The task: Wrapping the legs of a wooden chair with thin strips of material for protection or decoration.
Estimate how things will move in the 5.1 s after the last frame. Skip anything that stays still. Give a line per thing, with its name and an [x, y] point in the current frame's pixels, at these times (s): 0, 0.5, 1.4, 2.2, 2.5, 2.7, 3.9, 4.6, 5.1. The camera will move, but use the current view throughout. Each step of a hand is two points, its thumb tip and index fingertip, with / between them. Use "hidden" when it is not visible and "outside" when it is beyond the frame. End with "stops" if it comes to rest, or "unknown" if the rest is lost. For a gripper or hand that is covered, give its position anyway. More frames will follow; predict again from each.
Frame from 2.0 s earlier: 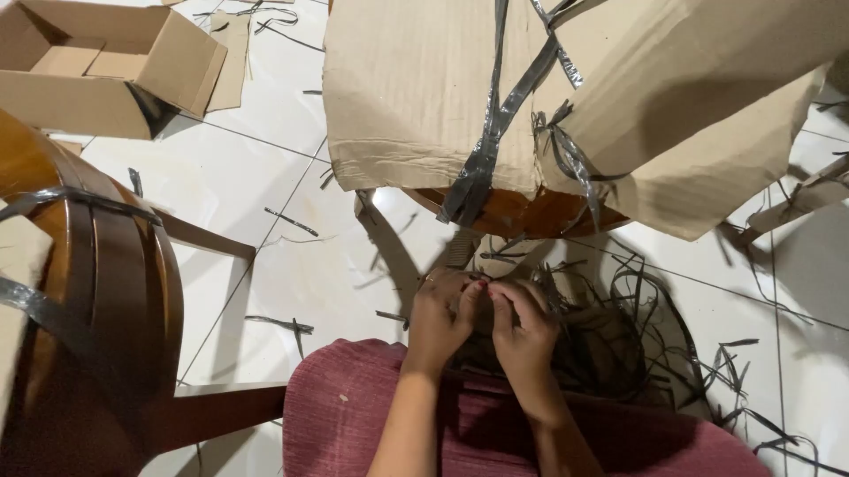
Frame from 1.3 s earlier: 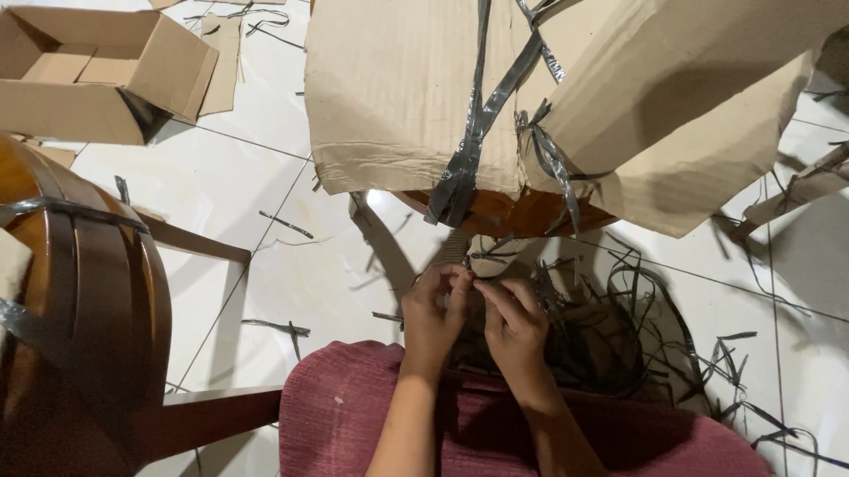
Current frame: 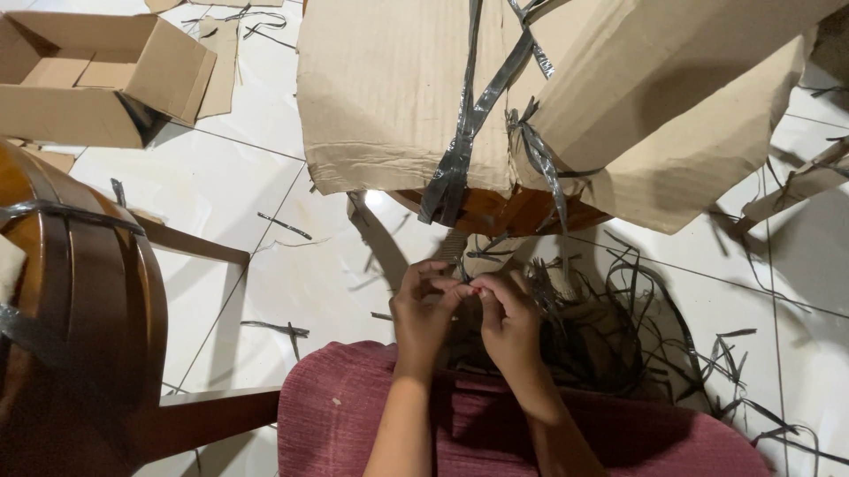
left hand: [475, 290]/[447, 268] [481, 286]/[448, 279] [480, 283]/[450, 274] [472, 291]/[445, 264] [463, 291]/[441, 279] [464, 297]/[441, 291] [460, 294]/[438, 303] [459, 290]/[445, 300] [461, 295]/[437, 308]
right hand: [486, 286]/[471, 285] [479, 287]/[470, 283] [480, 286]/[475, 282] [485, 284]/[475, 283] [484, 288]/[472, 289] [484, 293]/[467, 291] [479, 294]/[469, 293] [473, 297]/[462, 298] [481, 300]/[462, 293]

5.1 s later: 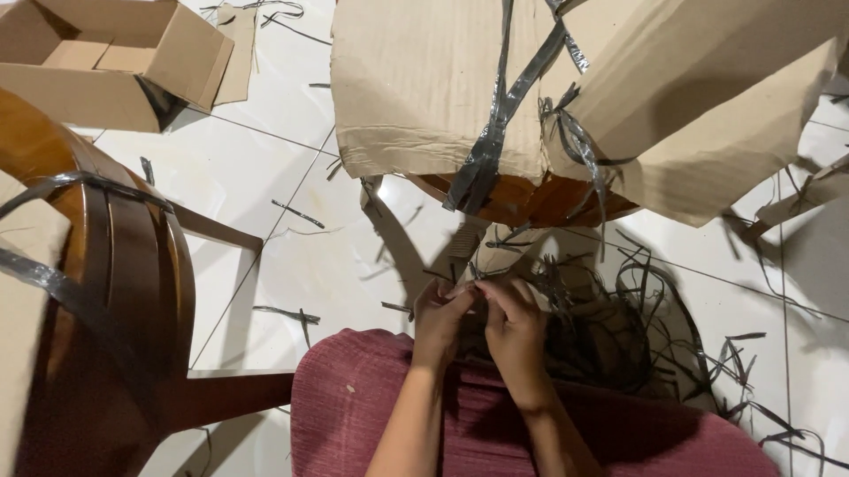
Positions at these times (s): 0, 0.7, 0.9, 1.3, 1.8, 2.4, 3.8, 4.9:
short black plastic strip: [474, 280] [479, 277] [480, 278] [479, 278] [474, 277] [479, 279] [494, 279] [483, 272]
left hand: [475, 285]/[451, 298] [483, 286]/[458, 284] [481, 286]/[455, 282] [475, 280]/[461, 275] [475, 279]/[473, 272] [483, 287]/[478, 280] [483, 281]/[487, 294] [481, 288]/[476, 280]
right hand: [496, 290]/[479, 282] [485, 281]/[484, 274] [489, 279]/[490, 274] [493, 284]/[494, 276] [492, 288]/[475, 276] [490, 290]/[482, 283] [514, 273]/[514, 271] [482, 283]/[489, 273]

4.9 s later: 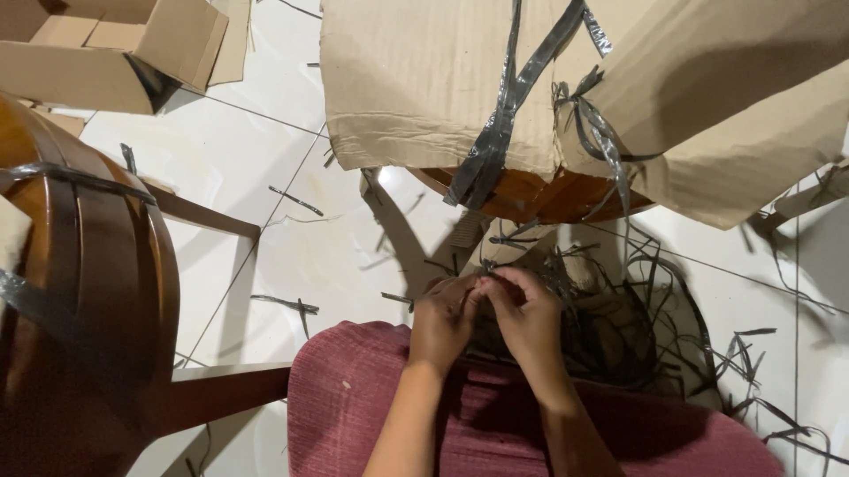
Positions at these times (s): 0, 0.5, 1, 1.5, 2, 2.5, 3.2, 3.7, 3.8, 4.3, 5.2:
left hand: [485, 289]/[480, 280] [494, 275]/[503, 285] [493, 275]/[499, 280] [496, 276]/[498, 275] [491, 277]/[492, 275] [480, 279]/[479, 269] [499, 283]/[492, 276] [490, 277]/[487, 272] [488, 275]/[484, 270] [492, 286]/[493, 278] [483, 274]/[486, 275]
right hand: [486, 283]/[493, 272] [506, 290]/[500, 288] [515, 295]/[513, 277] [507, 280]/[509, 275] [494, 279]/[506, 267] [502, 272]/[504, 276] [504, 283]/[501, 273] [489, 293]/[479, 289] [498, 291]/[490, 284] [487, 287]/[495, 277] [499, 280]/[499, 275]

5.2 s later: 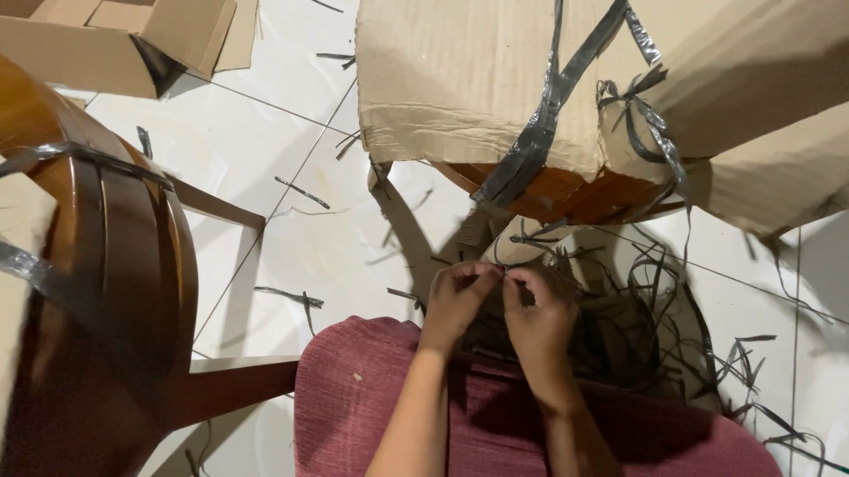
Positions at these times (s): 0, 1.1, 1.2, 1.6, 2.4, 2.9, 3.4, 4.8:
left hand: [496, 269]/[498, 270] [494, 275]/[496, 273] [494, 276]/[488, 272] [501, 279]/[508, 269] [491, 274]/[493, 263] [480, 281]/[482, 272] [486, 375]/[478, 372] [482, 389]/[485, 391]
right hand: [510, 276]/[511, 271] [504, 279]/[510, 270] [503, 278]/[508, 270] [507, 277]/[511, 267] [508, 278]/[510, 283] [539, 293]/[553, 300] [592, 382]/[593, 367] [540, 309]/[541, 313]

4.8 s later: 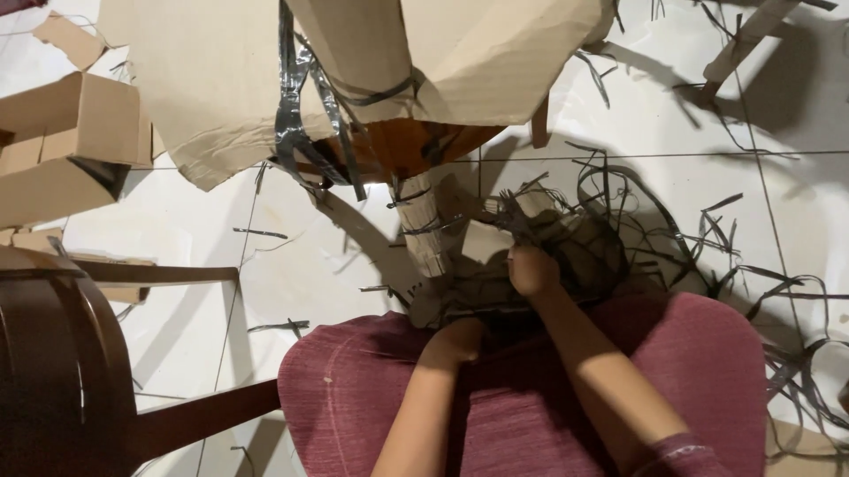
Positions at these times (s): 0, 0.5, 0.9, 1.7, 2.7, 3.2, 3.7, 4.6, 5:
thin black plastic strip: hidden hidden hidden [593, 238] [579, 218] [590, 215] [502, 252] [472, 265] [480, 259]
left hand: [474, 351]/[479, 352] [475, 343]/[479, 346] [486, 329]/[487, 330] [490, 333]/[486, 330] [479, 330]/[488, 331] [479, 324]/[485, 327] [508, 284]/[496, 244] [458, 265]/[470, 260] [407, 262]/[418, 259]
right hand: [507, 259]/[513, 261] [494, 263]/[500, 261] [507, 247]/[506, 243] [576, 262]/[577, 266] [583, 218]/[582, 200] [601, 201]/[595, 208] [522, 254]/[515, 246] [486, 272]/[487, 285] [571, 242]/[565, 243]

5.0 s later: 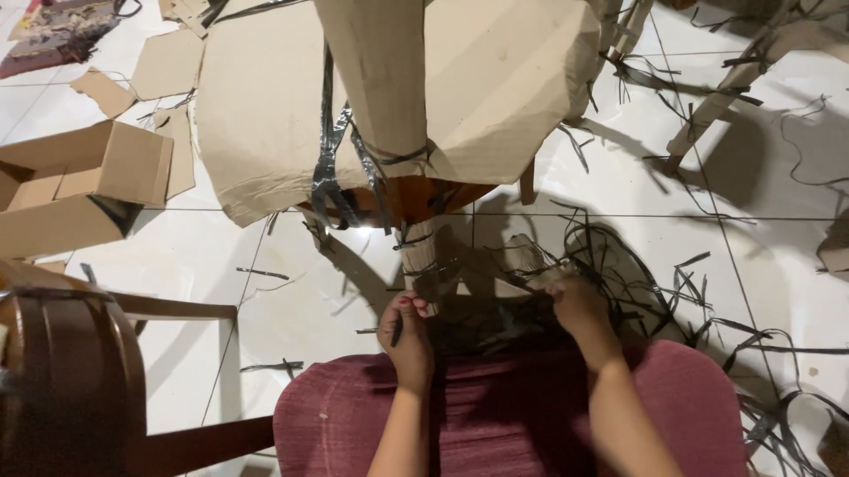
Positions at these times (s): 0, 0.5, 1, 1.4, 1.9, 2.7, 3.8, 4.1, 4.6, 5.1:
thin black plastic strip: [471, 299] [448, 315] [460, 297] [459, 292] [476, 313] [432, 287] [441, 304] [436, 304] [429, 297] [426, 298]
left hand: [404, 297]/[413, 295] [446, 305]/[456, 308] [425, 303]/[403, 298] [429, 306]/[410, 288] [423, 327]/[411, 315] [399, 263]/[409, 280] [438, 292]/[439, 290] [433, 295]/[444, 292] [428, 291]/[427, 293] [411, 294]/[405, 292]
right hand: [555, 287]/[549, 289] [457, 315]/[454, 299] [506, 286]/[504, 281] [511, 273]/[513, 268] [515, 286]/[516, 280] [448, 273]/[450, 268] [451, 308]/[447, 301] [447, 301]/[441, 297] [447, 299]/[438, 297] [456, 304]/[441, 300]

